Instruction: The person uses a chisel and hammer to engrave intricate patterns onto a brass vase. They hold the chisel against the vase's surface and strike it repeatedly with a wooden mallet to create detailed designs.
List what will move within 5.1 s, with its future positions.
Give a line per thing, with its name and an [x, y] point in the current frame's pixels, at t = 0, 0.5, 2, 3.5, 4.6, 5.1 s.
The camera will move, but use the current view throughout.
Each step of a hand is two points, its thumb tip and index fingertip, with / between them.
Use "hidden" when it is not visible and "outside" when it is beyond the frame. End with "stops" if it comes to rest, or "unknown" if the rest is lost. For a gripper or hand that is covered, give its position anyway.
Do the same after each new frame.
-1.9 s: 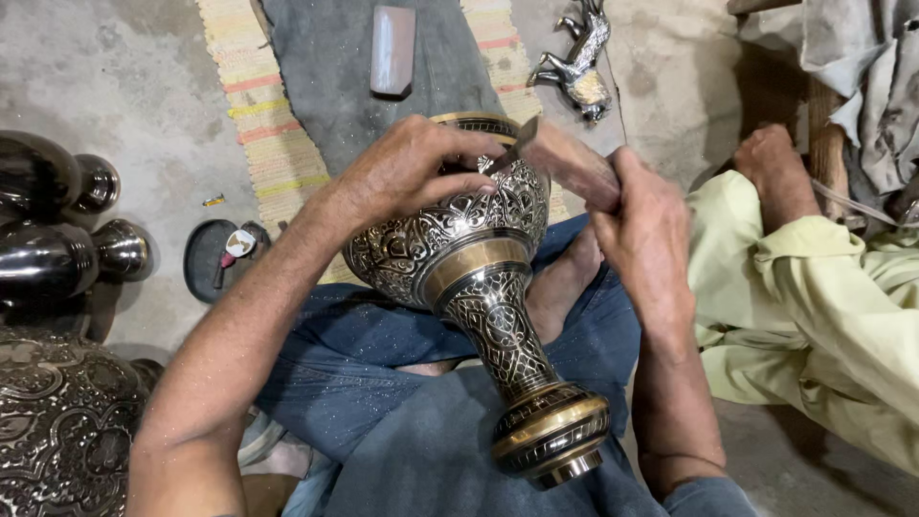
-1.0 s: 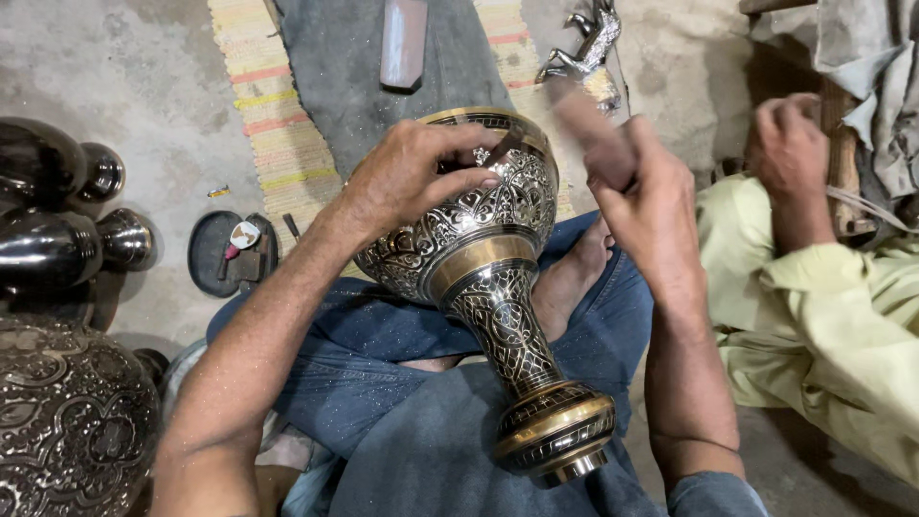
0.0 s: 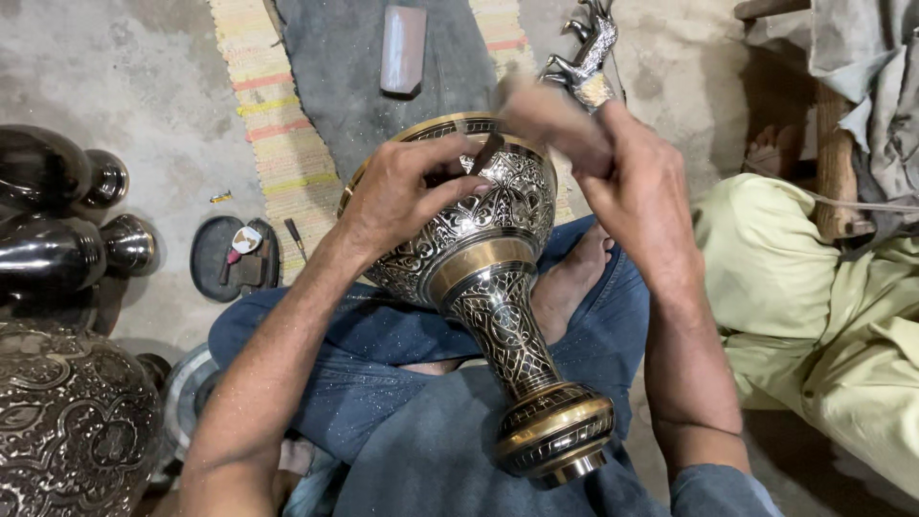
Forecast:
engraved brass vase: [480, 263] [480, 263] [480, 263] [480, 263] [470, 273] [467, 278]
wooden mallet stick: [574, 136] [556, 123] [565, 86] [572, 95] [576, 195] [597, 160]
small metal chisel: [484, 157] [399, 131] hidden [458, 150] [306, 148] [470, 98]
left hand: [483, 188]/[482, 149] [431, 145]/[420, 120] [461, 185]/[436, 183] [470, 170]/[458, 162] [312, 147]/[312, 147] [469, 128]/[457, 104]
right hand: [585, 166]/[603, 126] [575, 155]/[587, 108] [536, 89]/[532, 70] [562, 110]/[568, 71] [562, 182]/[553, 189] [566, 174]/[587, 158]

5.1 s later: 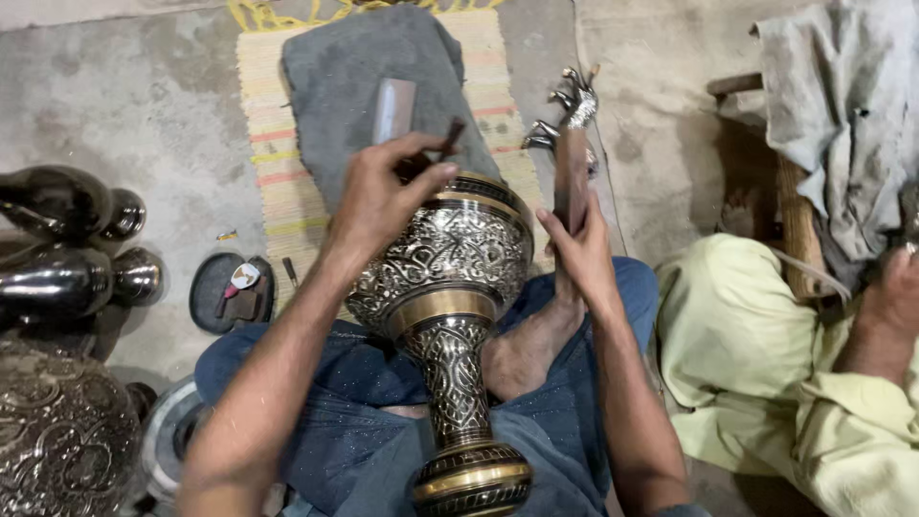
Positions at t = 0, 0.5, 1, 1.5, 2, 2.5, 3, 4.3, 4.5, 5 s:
wooden mallet stick: [572, 204] [552, 157] [594, 132] [574, 170] [594, 152] [575, 172] [590, 160] [576, 171] [576, 176] [583, 175]
small metal chisel: [447, 146] [487, 151] [496, 155] [503, 163] [502, 163] [501, 166] stops
left hand: [444, 172]/[436, 151] [489, 184]/[484, 146] [491, 189]/[491, 156] [491, 191]/[499, 164] [490, 192]/[499, 162] [488, 194]/[499, 167] [486, 195]/[496, 167] [487, 198]/[496, 170] stops
right hand: [541, 216]/[564, 201] [556, 188]/[563, 147] [576, 174]/[592, 146] [578, 195]/[591, 162] [571, 190]/[589, 146] [580, 202]/[598, 173] [569, 201]/[589, 179] [580, 204]/[594, 176] [578, 205]/[595, 180] [571, 213]/[593, 182]

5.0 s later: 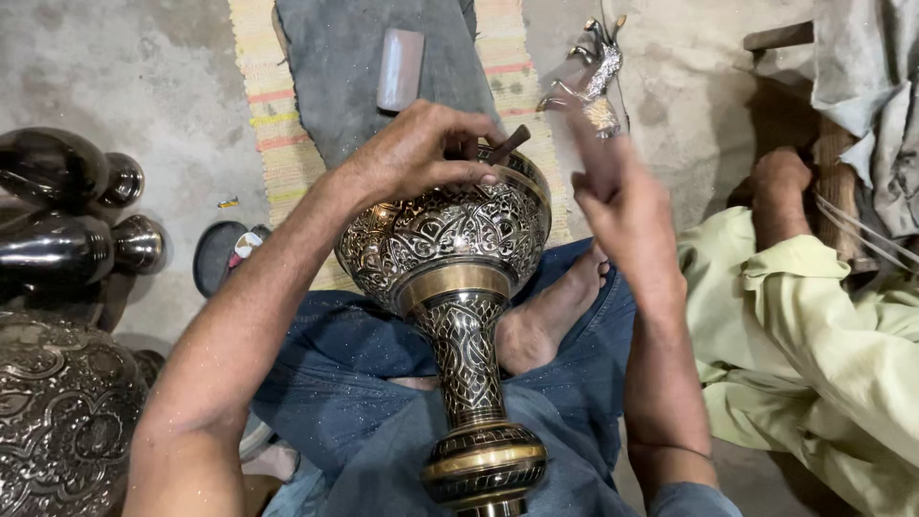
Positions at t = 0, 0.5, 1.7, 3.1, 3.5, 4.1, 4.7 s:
wooden mallet stick: [593, 151] [587, 167] [576, 165] [592, 33] [588, 49] [594, 53] [598, 59]
small metal chisel: [505, 148] [504, 153] [495, 142] [451, 123] stops
left hand: [488, 182]/[501, 152] [487, 186]/[502, 155] [485, 172]/[495, 138] [463, 137]/[441, 121] [468, 141]/[444, 123] stops
right hand: [580, 192]/[604, 157] [593, 195]/[612, 159] [591, 205]/[609, 172] [576, 36]/[572, 18] [577, 43]/[569, 28] [581, 54]/[578, 31] [585, 54]/[583, 39]

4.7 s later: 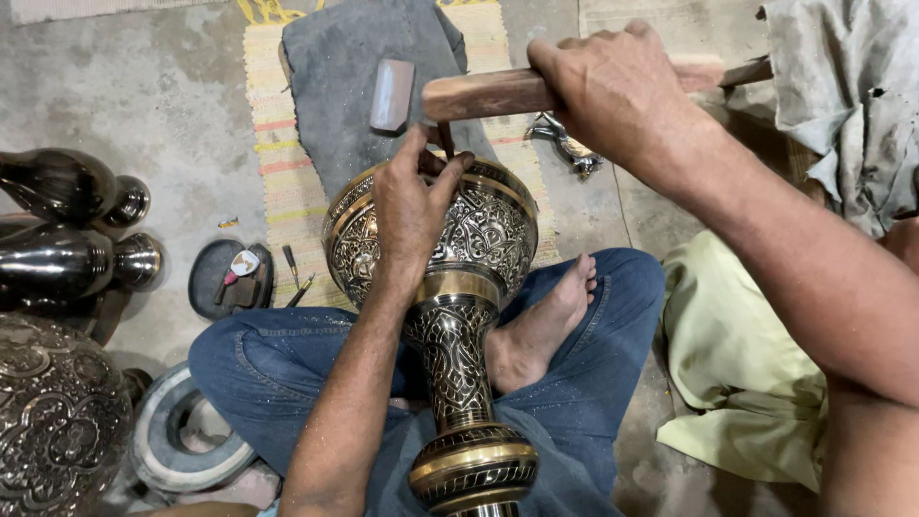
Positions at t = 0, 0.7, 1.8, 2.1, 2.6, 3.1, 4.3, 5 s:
wooden mallet stick: [572, 86] [547, 79] [588, 94] [565, 85] [573, 91] [580, 93] [622, 268] [638, 262]
small metal chisel: [447, 142] [451, 142] [459, 147] [461, 142] [463, 139] [469, 145] [247, 328] [290, 350]
left hand: [459, 157]/[439, 145] [463, 163]/[445, 147] [471, 163]/[455, 146] [475, 162]/[459, 146] [476, 164]/[463, 148] [483, 164]/[465, 149] [256, 314]/[245, 303] [308, 345]/[292, 341]
right hand: [560, 82]/[557, 68] [550, 104]/[550, 71] [573, 86]/[574, 71] [569, 102]/[568, 71] [580, 118]/[576, 78] [580, 106]/[576, 72] [591, 266]/[598, 265] [612, 260]/[617, 258]

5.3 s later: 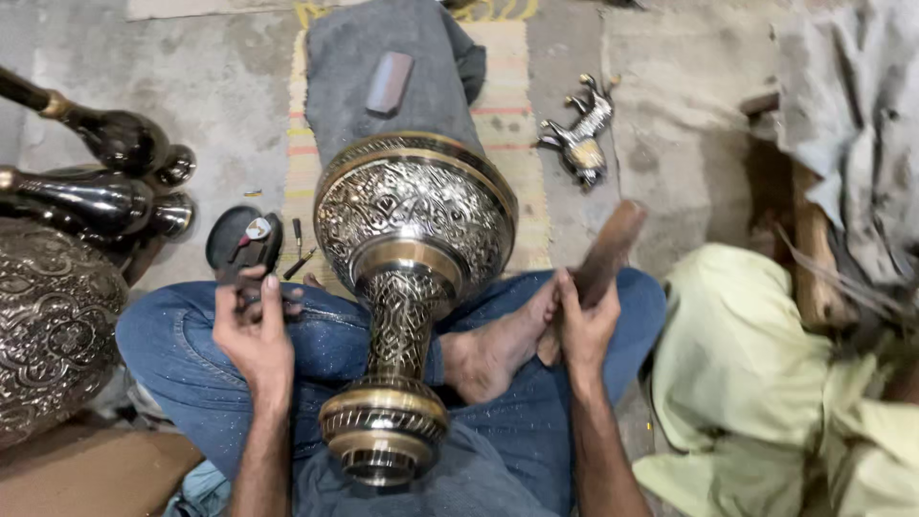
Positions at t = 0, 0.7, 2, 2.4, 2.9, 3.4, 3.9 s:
wooden mallet stick: [593, 279] [580, 268] [467, 117] [457, 82] [491, 63] [492, 72] [484, 67]
small metal chisel: [254, 286] [270, 265] [389, 110] [398, 105] [399, 108] [391, 107] [389, 112]
left hand: [270, 282]/[261, 270] [283, 260]/[278, 242] [389, 132]/[395, 107] [391, 133]/[403, 106] [393, 134]/[403, 111] [388, 134]/[398, 109] [381, 141]/[396, 111]
right hand: [564, 274]/[572, 271] [561, 266]/[566, 268] [471, 148]/[475, 102] [459, 118]/[467, 87] [490, 92]/[494, 58] [493, 102]/[494, 73] [484, 107]/[489, 78]

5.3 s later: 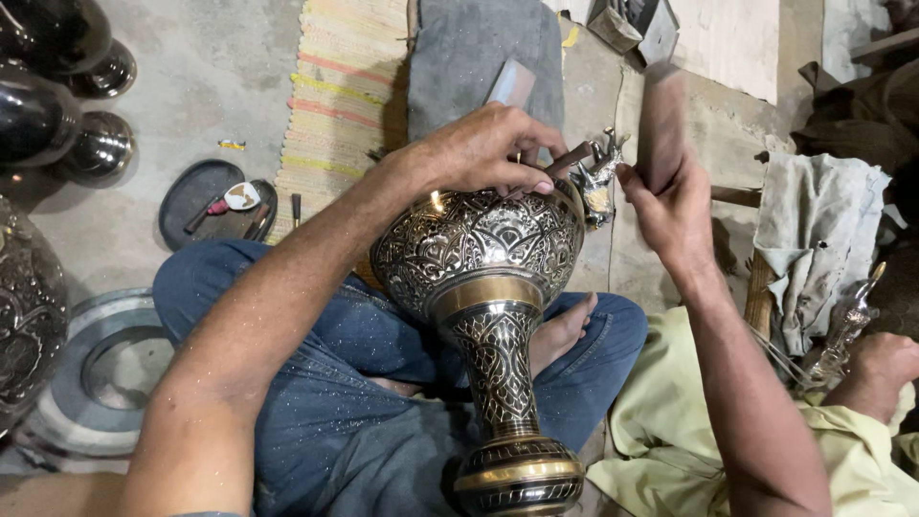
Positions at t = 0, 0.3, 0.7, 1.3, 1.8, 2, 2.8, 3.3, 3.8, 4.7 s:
wooden mallet stick: [661, 144] [627, 159] [629, 157] [627, 160] [658, 139] [659, 133] [636, 126] [638, 112] [612, 126] [614, 84]
small metal chisel: [563, 164] [557, 160] [558, 157] [554, 164] [555, 155] [547, 158] [543, 153] [536, 146] [531, 148] [520, 139]
left hand: [543, 188]/[556, 165] [546, 184]/[559, 167] [545, 183]/[560, 162] [540, 190]/[556, 166] [540, 180]/[549, 153] [536, 189]/[546, 154] [534, 180]/[539, 149] [527, 173]/[529, 148] [530, 175]/[526, 146] [527, 167]/[517, 137]
right hand: [621, 180]/[649, 161] [618, 183]/[646, 163] [623, 182]/[649, 161] [622, 178]/[646, 159] [621, 171]/[645, 143] [615, 166]/[641, 136] [622, 152]/[644, 131] [612, 159]/[625, 125] [611, 153]/[625, 121] [597, 143]/[608, 104]

